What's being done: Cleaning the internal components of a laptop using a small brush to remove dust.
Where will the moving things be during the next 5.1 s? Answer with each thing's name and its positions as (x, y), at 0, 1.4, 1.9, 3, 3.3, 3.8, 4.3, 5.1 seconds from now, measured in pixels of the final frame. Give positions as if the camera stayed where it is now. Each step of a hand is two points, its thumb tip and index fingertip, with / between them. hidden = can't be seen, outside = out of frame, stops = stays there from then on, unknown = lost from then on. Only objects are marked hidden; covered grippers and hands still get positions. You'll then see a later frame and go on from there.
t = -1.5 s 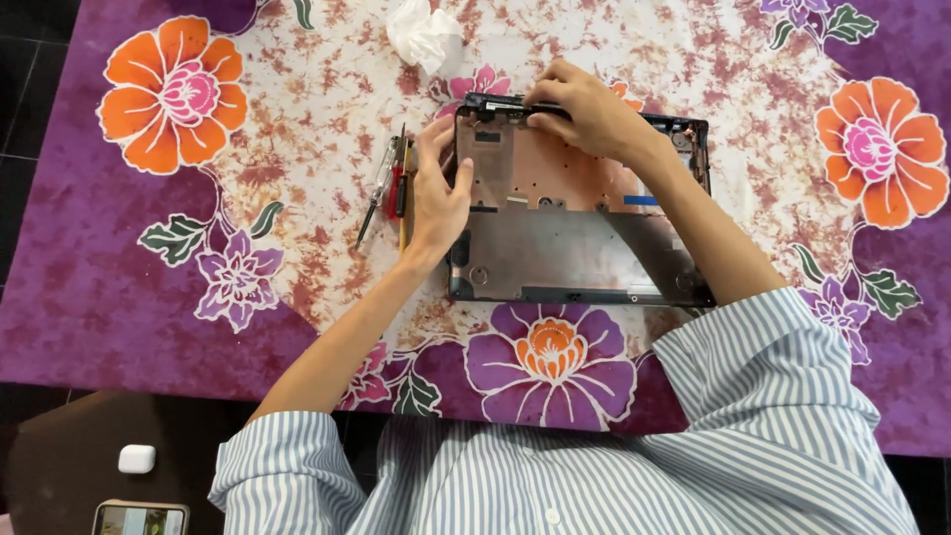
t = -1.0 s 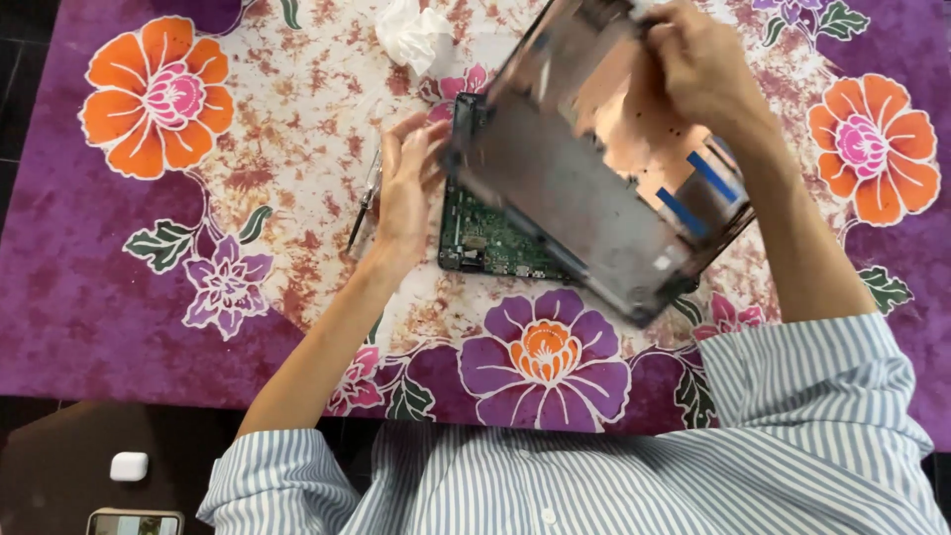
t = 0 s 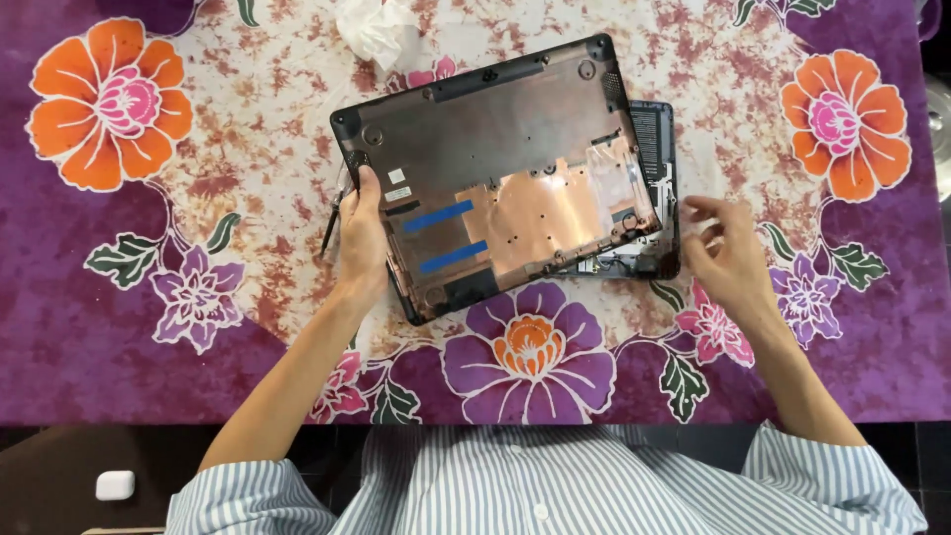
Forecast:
black laptop bottom cover with copper lining: (496, 178) (500, 206) (521, 313) hidden hidden hidden hidden hidden
opened laptop with green motherboard and battery: (617, 201) (620, 161) (616, 120) (571, 179) (563, 191) (560, 188) (554, 187) (552, 200)
left hand: (369, 162)/(376, 176) (366, 169)/(371, 192) (409, 221)/(402, 236) (428, 120)/(435, 145) (431, 140)/(431, 146) (444, 138)/(442, 174) (438, 137)/(429, 170) (428, 149)/(425, 182)
right hand: (684, 244)/(686, 205) (700, 138)/(680, 162) (752, 133)/(733, 144) (706, 146)/(686, 179) (694, 154)/(676, 183) (690, 153)/(682, 187) (681, 161)/(681, 193) (679, 170)/(692, 212)

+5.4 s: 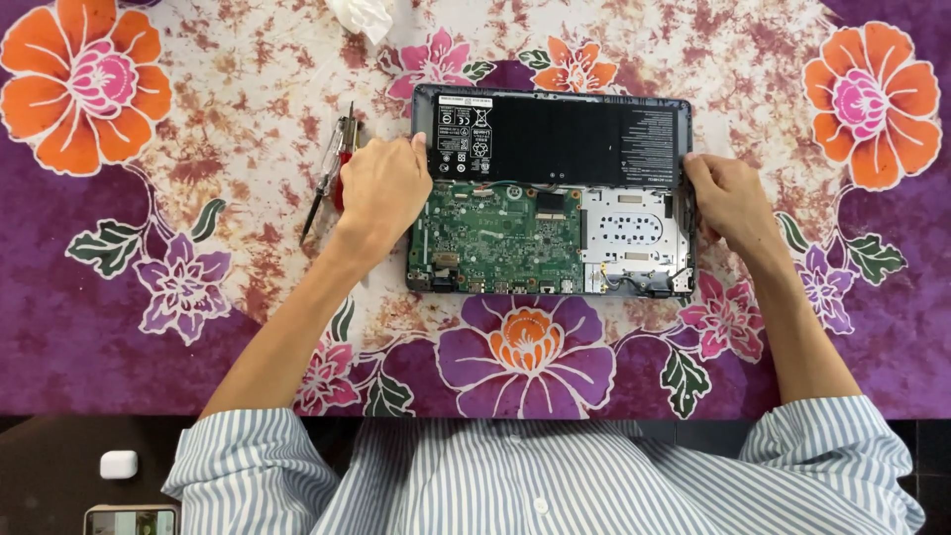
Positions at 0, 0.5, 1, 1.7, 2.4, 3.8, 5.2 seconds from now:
small wooden-handled brush: (349, 196) (349, 196) (349, 196) (322, 212) (377, 237) (427, 133) (373, 140)
pair of screwdrivers with red and clear handles: (333, 171) (338, 159) (343, 146) (333, 162) (393, 197) (344, 169) (321, 181)
left hand: (422, 136)/(407, 185) (363, 129)/(363, 151) (358, 162)/(331, 167) (321, 196)/(317, 158) (390, 187)/(400, 174) (364, 168)/(329, 145) (395, 181)/(400, 144)
right hand: (688, 156)/(698, 201) (687, 158)/(691, 200) (686, 157)/(691, 200) (686, 156)/(686, 198) (486, 261)/(447, 248) (456, 122)/(457, 127) (434, 140)/(429, 139)

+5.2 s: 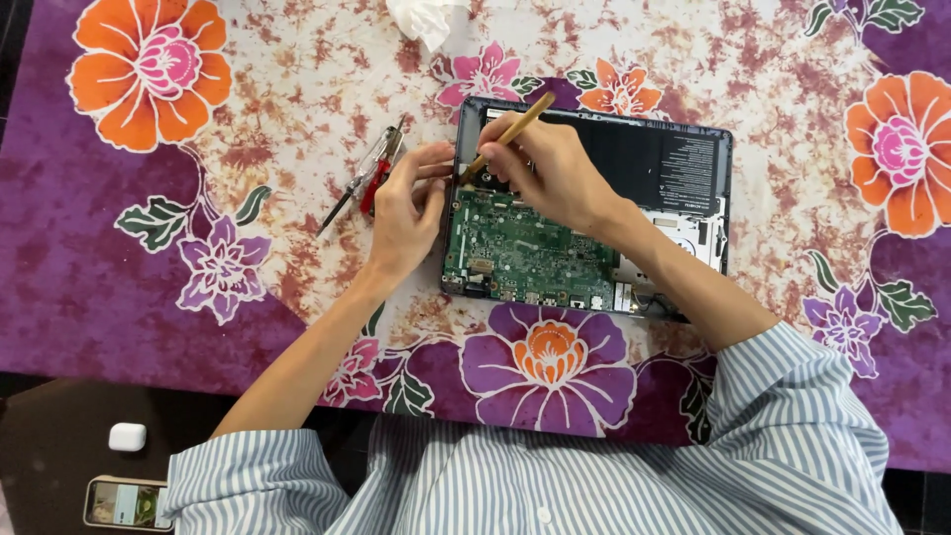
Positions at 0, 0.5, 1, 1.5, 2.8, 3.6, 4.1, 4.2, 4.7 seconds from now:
small wooden-handled brush: (507, 138) (458, 135) (465, 122) (470, 131) (487, 106) (478, 115) (488, 97) (491, 104) (500, 77)
right hand: (487, 146)/(482, 145) (442, 147)/(456, 155) (453, 133)/(457, 135) (451, 142)/(454, 150) (468, 120)/(469, 128) (463, 128)/(463, 131) (471, 111)/(472, 113) (473, 112)/(474, 121) (482, 91)/(481, 95)

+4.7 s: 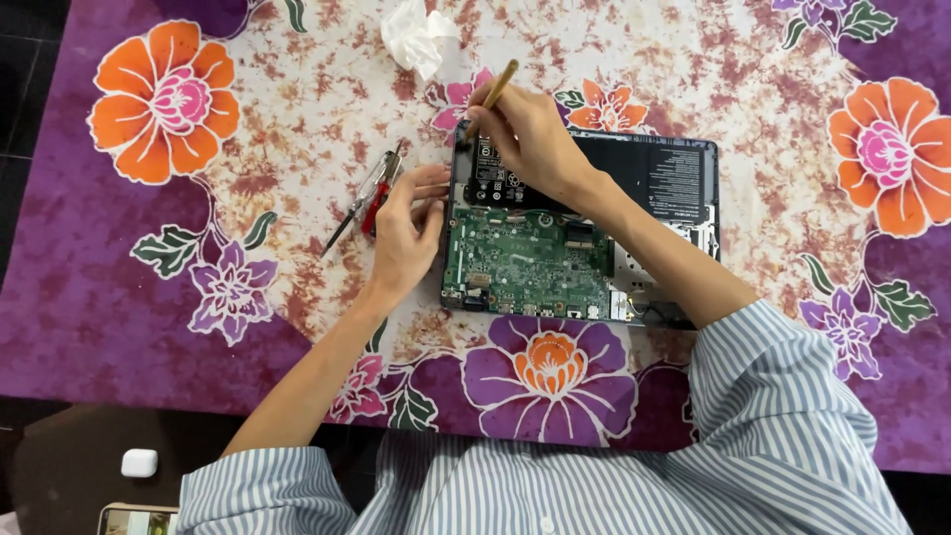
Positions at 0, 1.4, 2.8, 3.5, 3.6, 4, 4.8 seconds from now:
small wooden-handled brush: (489, 100) (484, 90) (506, 58) (493, 71) (500, 63) (511, 61) (504, 79)
left hand: (439, 203)/(442, 169) (436, 206)/(459, 196) (461, 98)/(473, 86) (454, 104)/(462, 80) (454, 105)/(462, 79) (441, 94)/(447, 73) (399, 83)/(436, 65)
right hand: (472, 113)/(472, 116) (467, 101)/(471, 106) (488, 70)/(486, 77) (481, 80)/(486, 90) (484, 74)/(495, 87) (493, 69)/(497, 76) (486, 84)/(484, 102)

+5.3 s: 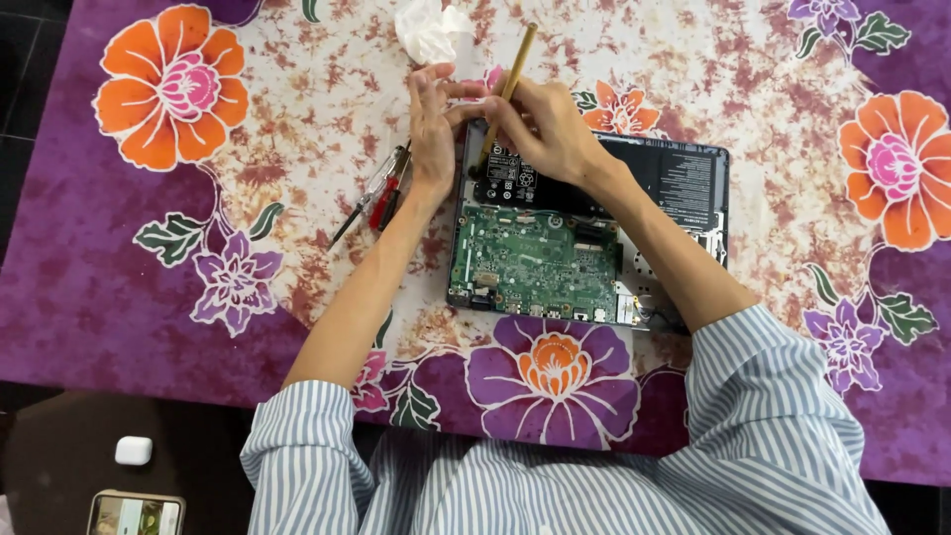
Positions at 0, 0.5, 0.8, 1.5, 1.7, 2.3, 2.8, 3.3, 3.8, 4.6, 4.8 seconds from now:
left hand: (422, 77)/(454, 66) (429, 78)/(459, 71) (432, 77)/(460, 71) (436, 76)/(463, 75) (456, 87)/(464, 73) (445, 77)/(464, 73) stops
right hand: (489, 103)/(483, 111) (483, 111)/(482, 113) (485, 111)/(477, 118) (485, 116)/(479, 122) (488, 108)/(483, 112) (483, 117)/(480, 119) (491, 106)/(487, 107) (487, 109)/(484, 110) (487, 108)/(486, 109) (475, 123)/(464, 124) (474, 110)/(477, 111)

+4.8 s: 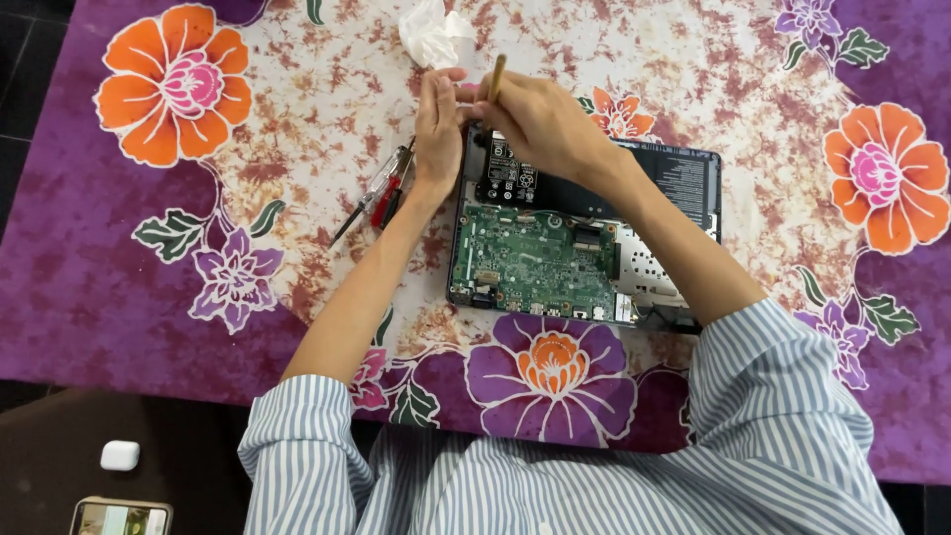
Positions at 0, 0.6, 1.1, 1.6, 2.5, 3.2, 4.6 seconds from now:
small wooden-handled brush: (490, 98) (483, 100) (497, 89) (503, 87) (511, 73) (509, 69) (538, 79)
right hand: (477, 114)/(480, 115) (470, 111)/(465, 107) (486, 96)/(492, 97) (490, 98)/(493, 100) (496, 84)/(506, 96) (496, 83)/(505, 99) (519, 92)/(534, 105)

